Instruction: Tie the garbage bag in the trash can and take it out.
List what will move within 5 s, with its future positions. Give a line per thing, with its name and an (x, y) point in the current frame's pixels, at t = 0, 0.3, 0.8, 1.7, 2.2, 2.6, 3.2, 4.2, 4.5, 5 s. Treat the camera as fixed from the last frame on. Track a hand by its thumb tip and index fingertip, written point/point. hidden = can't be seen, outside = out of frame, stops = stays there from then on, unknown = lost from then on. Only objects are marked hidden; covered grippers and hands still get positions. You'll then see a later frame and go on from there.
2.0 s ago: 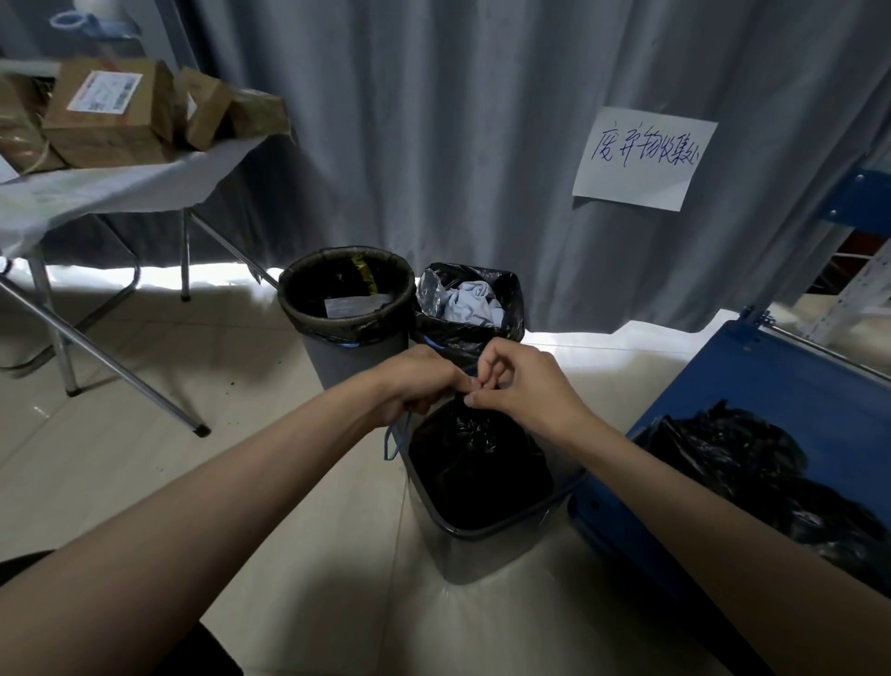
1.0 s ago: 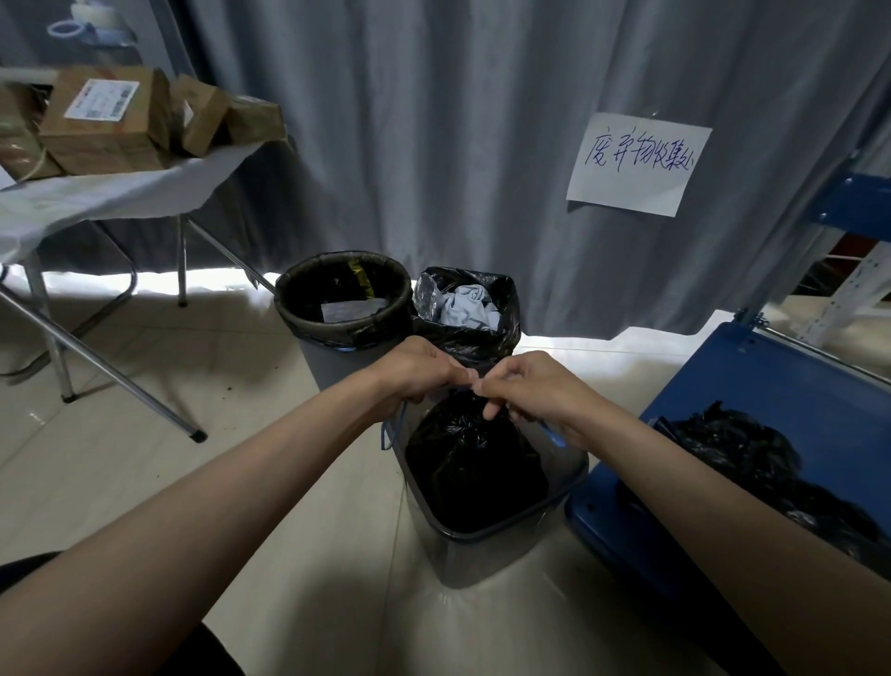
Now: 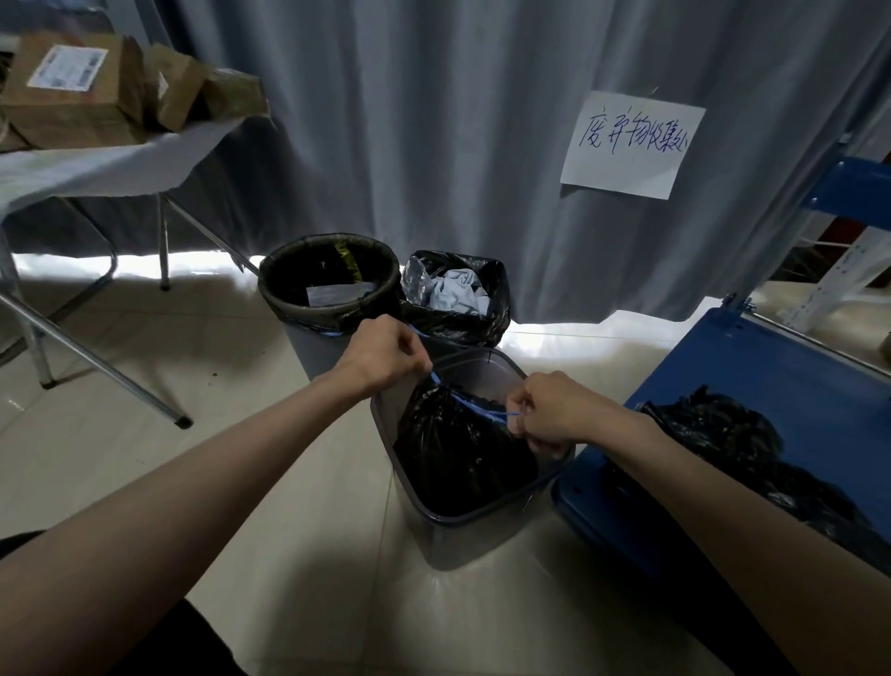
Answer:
filled black garbage bag with blue drawstring: (461, 452) (457, 458) (464, 467) (460, 449) (462, 449) (463, 451) (466, 454) (476, 468) (480, 468) (472, 462)
left hand: (423, 366)/(426, 369) (457, 402)/(446, 370) (457, 411)/(456, 401) (449, 351)/(429, 363) (437, 384)/(439, 371) (445, 375)/(443, 362) (478, 390)/(464, 388) (485, 380)/(485, 362) (495, 391)/(490, 385) (448, 383)/(461, 392)
right hand: (520, 419)/(519, 431) (456, 427)/(476, 409) (481, 408)/(476, 426) (437, 379)/(433, 367) (469, 358)/(452, 359) (475, 354)/(460, 356) (466, 361)/(463, 360) (495, 350)/(490, 372) (482, 360)/(485, 383) (469, 395)/(464, 385)

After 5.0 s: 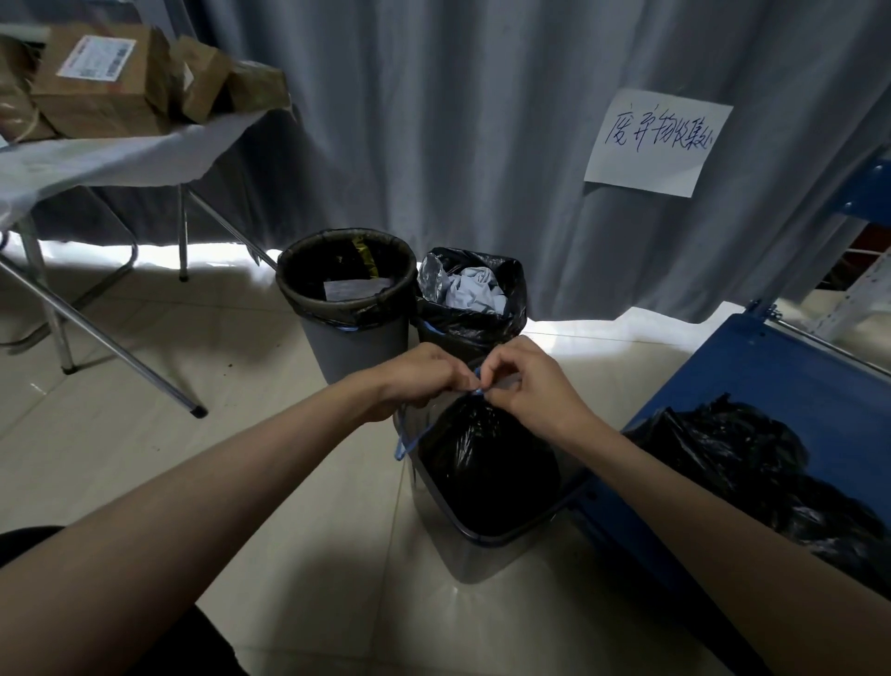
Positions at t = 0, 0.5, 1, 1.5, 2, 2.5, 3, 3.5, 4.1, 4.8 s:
left hand: (466, 383)/(480, 392) (472, 377)/(467, 378) (462, 391)/(459, 385) (469, 370)/(451, 391) (460, 372)/(447, 382) (442, 371)/(427, 385) (445, 322)/(435, 344) (459, 373)/(471, 356) (464, 377)/(464, 368) (477, 393)/(470, 382)
right hand: (488, 396)/(484, 385) (470, 394)/(479, 390) (493, 391)/(492, 393) (499, 388)/(498, 393) (503, 422)/(506, 425) (472, 372)/(473, 366) (459, 378)/(454, 370) (480, 363)/(469, 372) (480, 370)/(477, 368) (483, 375)/(486, 369)

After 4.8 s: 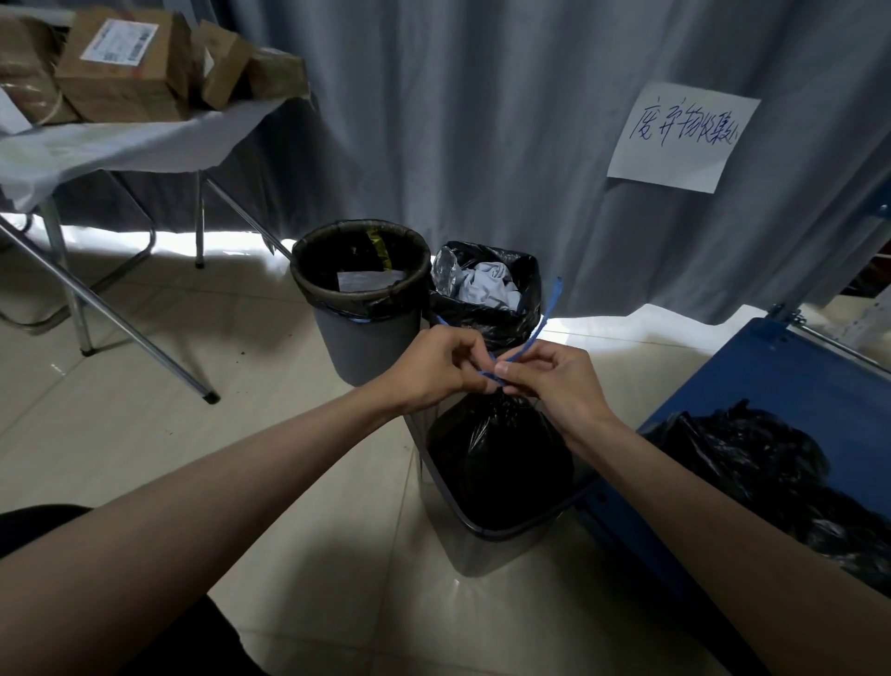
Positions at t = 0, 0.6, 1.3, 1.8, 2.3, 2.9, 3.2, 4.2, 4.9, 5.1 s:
left hand: (489, 389)/(483, 378) (500, 395)/(488, 384) (496, 391)/(487, 386) (476, 383)/(473, 374) (486, 379)/(478, 371) (484, 382)/(483, 371) (477, 381)/(477, 373) (471, 381)/(469, 392) (473, 380)/(482, 386) (470, 378)/(481, 380)
right hand: (496, 371)/(499, 365) (499, 364)/(496, 371) (505, 369)/(499, 358) (488, 380)/(476, 359) (489, 390)/(480, 365) (490, 381)/(485, 369) (490, 386)/(509, 362) (495, 379)/(513, 370) (481, 386)/(490, 386) (487, 386)/(490, 389)

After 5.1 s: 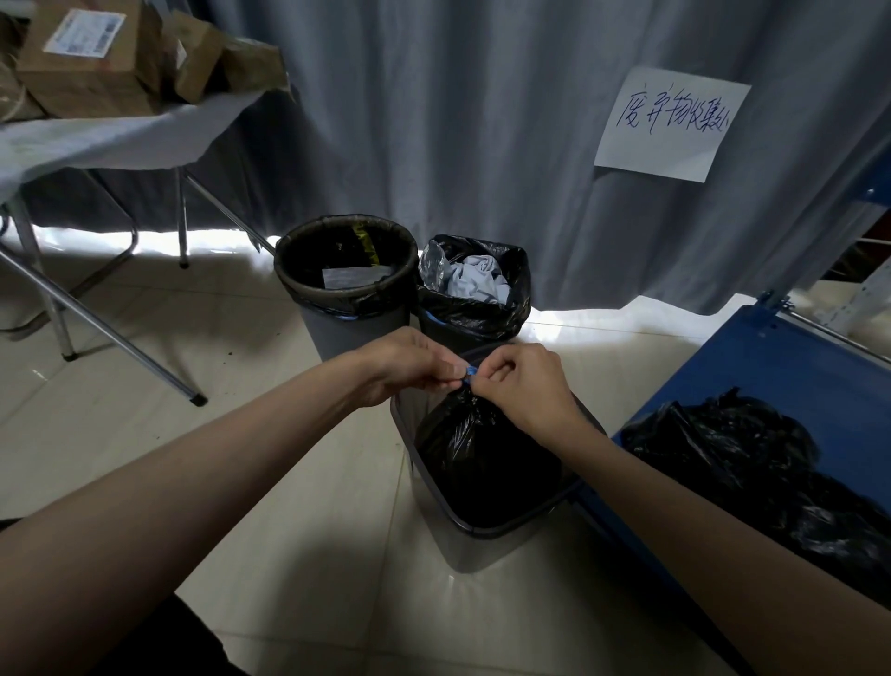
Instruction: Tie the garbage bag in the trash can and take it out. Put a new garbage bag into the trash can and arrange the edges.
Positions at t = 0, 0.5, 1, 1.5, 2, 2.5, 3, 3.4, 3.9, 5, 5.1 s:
filled black garbage bag with blue drawstring: (484, 456) (484, 457) (489, 456) (488, 456) (491, 466) (492, 423) (564, 272) (697, 154) (648, 251) (638, 298) (638, 298)
left hand: (458, 374)/(469, 375) (448, 362)/(455, 354) (454, 433)/(442, 415) (446, 401)/(436, 383) (479, 443)/(465, 433) (460, 362)/(467, 359) (533, 52)/(538, 54) outside (639, 172)/(645, 171) (619, 243)/(613, 210) (636, 226)/(622, 202)
right hand: (475, 382)/(478, 385) (481, 408)/(486, 413) (497, 424)/(491, 404) (506, 430)/(516, 415) (514, 470)/(485, 426) (517, 373)/(503, 362) (646, 122)/(625, 93) (791, 5)/outside (693, 206)/(687, 193) (664, 263)/(674, 233) (692, 252)/(699, 225)

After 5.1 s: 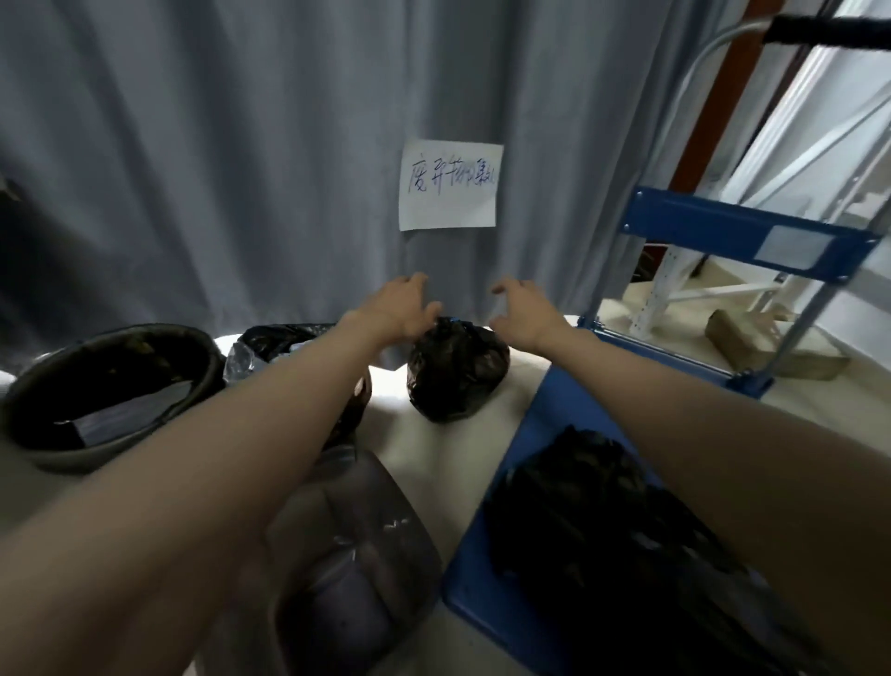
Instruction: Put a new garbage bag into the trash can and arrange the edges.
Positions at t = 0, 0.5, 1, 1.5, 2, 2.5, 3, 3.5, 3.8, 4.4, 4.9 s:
empty crumpled black garbage bag: (606, 551) (606, 551) (602, 576) (576, 513) (440, 433) (356, 451) (366, 433) (353, 511) (360, 458) (367, 548) (348, 574)
translucent gray square trash can: (341, 571) (341, 571) (341, 571) (341, 571) (341, 571) (341, 571) (341, 571) (341, 571) (341, 571) (341, 571) (329, 601)
left hand: (437, 302)/(422, 276) (566, 472)/(551, 422) (689, 660)/(651, 540) (656, 496)/(647, 489) (484, 463)/(457, 387) (266, 503)/(261, 469) (104, 403)/(166, 408) (292, 551)/(290, 494) (220, 580)/(217, 455) (271, 622)/(275, 581) (238, 644)/(218, 660)
right hand: (494, 319)/(496, 289) (648, 478)/(654, 467) (693, 575)/(708, 584) (731, 532)/(708, 483) (552, 462)/(545, 444) (383, 438)/(374, 456) (431, 422)/(406, 424) (343, 496)/(337, 476) (427, 468)/(429, 452) (304, 541)/(351, 507) outside/(366, 640)

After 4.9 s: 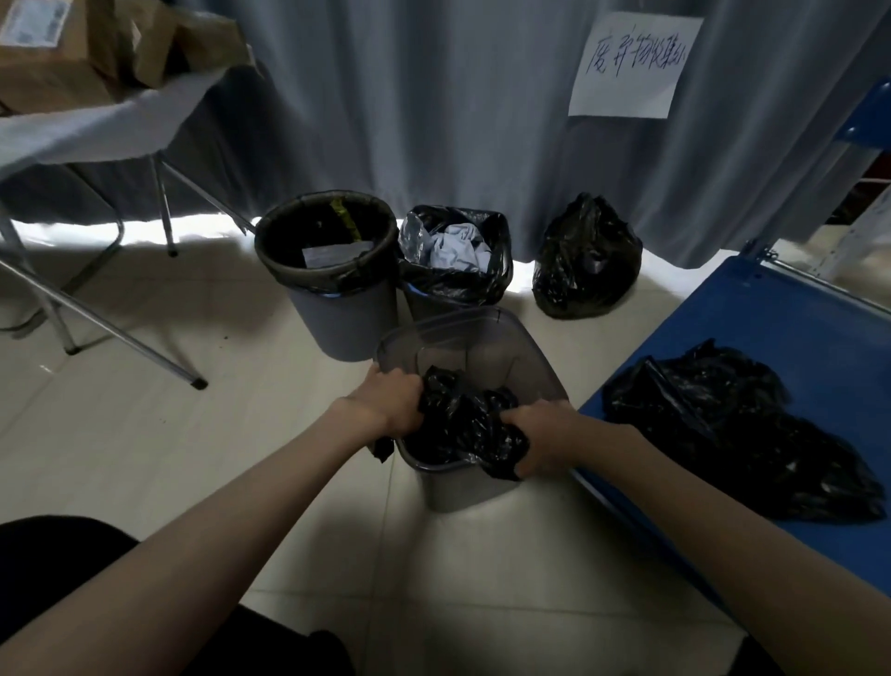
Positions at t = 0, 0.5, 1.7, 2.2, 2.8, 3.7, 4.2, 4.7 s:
empty crumpled black garbage bag: (466, 422) (471, 456) (487, 413) (498, 415) (497, 402) (498, 394) (485, 411) (494, 408)
translucent gray square trash can: (471, 411) (487, 439) (488, 463) stops
left hand: (416, 408)/(407, 409) (443, 446)/(435, 437) (456, 382)/(445, 348) (473, 363)/(460, 349) (490, 348)/(488, 344) (490, 305)/(499, 293) (476, 342)/(468, 356) (507, 446)/(522, 396)
right hand: (509, 473)/(500, 437) (529, 499)/(558, 476) (534, 376)/(550, 355) (534, 348)/(539, 396) (558, 348)/(570, 347) (599, 345)/(572, 351) (578, 393)/(582, 401) (573, 378)/(577, 369)

